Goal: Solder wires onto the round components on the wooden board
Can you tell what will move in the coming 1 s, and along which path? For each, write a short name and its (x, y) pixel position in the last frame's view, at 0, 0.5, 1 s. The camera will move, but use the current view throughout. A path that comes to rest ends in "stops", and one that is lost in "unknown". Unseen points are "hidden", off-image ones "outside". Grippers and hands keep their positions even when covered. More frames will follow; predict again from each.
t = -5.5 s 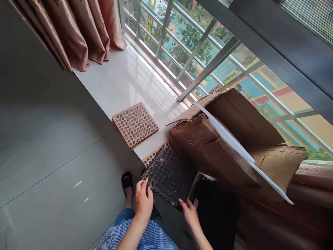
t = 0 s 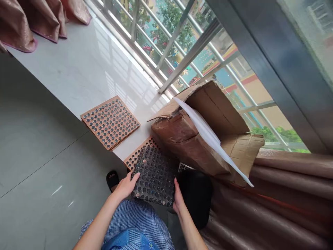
stack of black trays with round components: (155, 176) (140, 218) outside

